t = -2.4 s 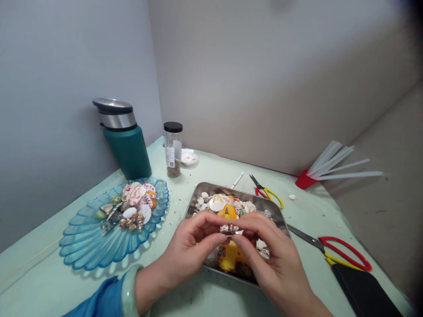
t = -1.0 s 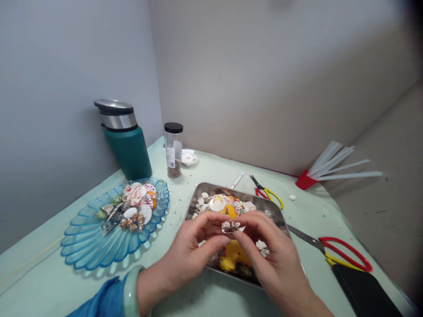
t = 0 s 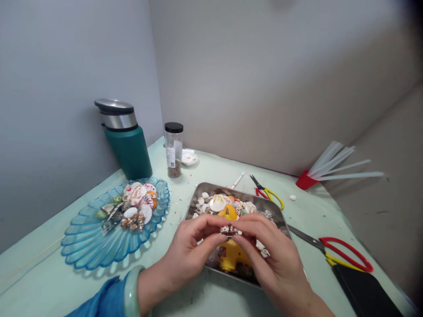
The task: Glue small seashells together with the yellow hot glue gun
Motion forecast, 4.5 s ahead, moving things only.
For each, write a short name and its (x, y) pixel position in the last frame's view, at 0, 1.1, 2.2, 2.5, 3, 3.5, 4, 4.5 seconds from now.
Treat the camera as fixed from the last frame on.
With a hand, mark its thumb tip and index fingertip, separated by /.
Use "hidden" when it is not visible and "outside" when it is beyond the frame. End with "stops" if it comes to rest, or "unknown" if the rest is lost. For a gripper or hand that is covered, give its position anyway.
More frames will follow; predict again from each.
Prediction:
left hand: (225, 235)/(231, 226) (227, 237)/(230, 217) (226, 226)/(220, 229) (232, 232)/(224, 235) (233, 239)/(219, 239) (231, 246)/(235, 223) (235, 244)/(226, 226) (236, 243)/(232, 225)
right hand: (240, 236)/(231, 230) (242, 234)/(233, 225) (237, 230)/(236, 235) (235, 229)/(232, 236) (238, 226)/(242, 238) (232, 234)/(239, 249) (240, 234)/(236, 238) (243, 232)/(239, 238)

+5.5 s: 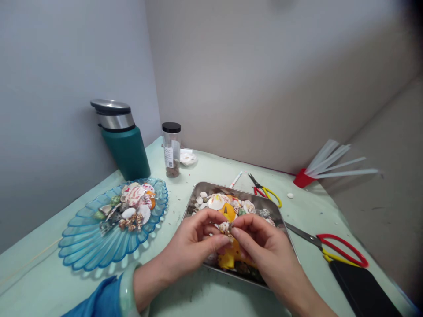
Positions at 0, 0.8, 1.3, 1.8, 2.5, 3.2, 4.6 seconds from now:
small spotted seashell cluster: (226, 229) (224, 225) (215, 217) (211, 211) (212, 213) stops
yellow hot glue gun: (235, 253) (235, 253) (235, 250) (243, 244) (259, 232) (259, 234) (262, 235)
left hand: (233, 238)/(226, 225) (232, 237)/(224, 222) (224, 225)/(215, 214) (219, 218)/(211, 208) (220, 221)/(212, 211) (220, 222)/(213, 213) (220, 224)/(214, 214)
right hand: (231, 226)/(233, 231) (235, 224)/(233, 227) (253, 261)/(243, 247) unknown

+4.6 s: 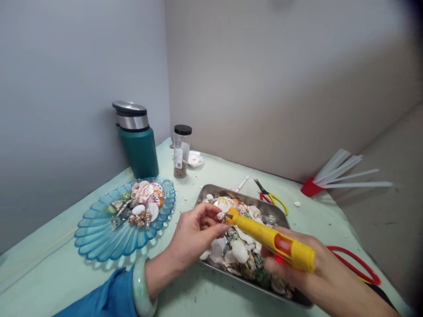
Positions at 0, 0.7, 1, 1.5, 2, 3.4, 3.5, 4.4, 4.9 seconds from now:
small spotted seashell cluster: (221, 217) (223, 218) (223, 219) (223, 219) (223, 219) (223, 220) (223, 220) (232, 230) (238, 240)
yellow hot glue gun: (273, 240) (266, 249) (266, 250) (264, 252) (265, 250) (268, 252) (265, 252) (246, 260) (246, 260)
left hand: (227, 227)/(222, 217) (227, 227)/(223, 218) (227, 228)/(223, 218) (227, 228)/(223, 217) (227, 228)/(224, 217) (228, 228)/(224, 218) (227, 228)/(224, 218) (242, 242)/(232, 225) (247, 255)/(239, 235)
right hand: (261, 256)/(272, 272) (258, 260)/(269, 270) (258, 261)/(273, 274) (258, 263)/(273, 277) (258, 261)/(274, 276) (258, 260)/(271, 273) (258, 261)/(273, 275) (255, 240)/(248, 234) (247, 240)/(247, 252)

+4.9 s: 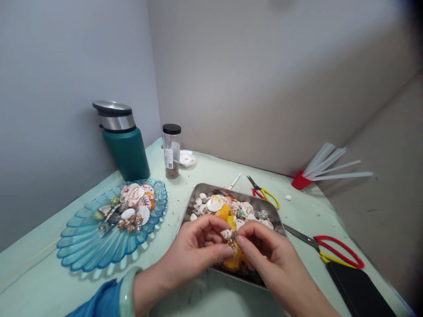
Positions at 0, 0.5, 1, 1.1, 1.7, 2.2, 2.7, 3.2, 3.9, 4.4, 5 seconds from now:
left hand: (238, 252)/(230, 232) (234, 242)/(235, 237) (230, 242)/(235, 238) (229, 241)/(235, 237) (231, 240)/(237, 237) (229, 239)/(232, 227) (229, 245)/(227, 239) (230, 245)/(225, 240) (232, 243)/(224, 239) (226, 231)/(233, 229) (227, 233)/(236, 231)
right hand: (237, 237)/(238, 249) (242, 240)/(244, 255) (242, 244)/(244, 258) (242, 244)/(244, 258) (242, 242)/(243, 257) (243, 235)/(245, 249) (240, 234)/(240, 247) (238, 235)/(240, 248) (239, 233)/(240, 245) (239, 238)/(238, 250) (239, 237)/(238, 249)

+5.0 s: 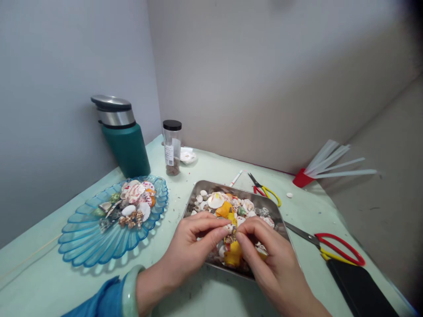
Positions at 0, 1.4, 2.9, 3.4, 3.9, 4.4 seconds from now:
left hand: (229, 230)/(237, 228) (233, 241)/(227, 229) (229, 238)/(226, 231) (229, 235)/(226, 229) (229, 233)/(228, 224) (231, 237)/(231, 222)
right hand: (241, 234)/(239, 246) (239, 228)/(239, 240) (237, 232)/(238, 248) (242, 228)/(246, 242) (245, 234)/(237, 233) (243, 237)/(235, 236)

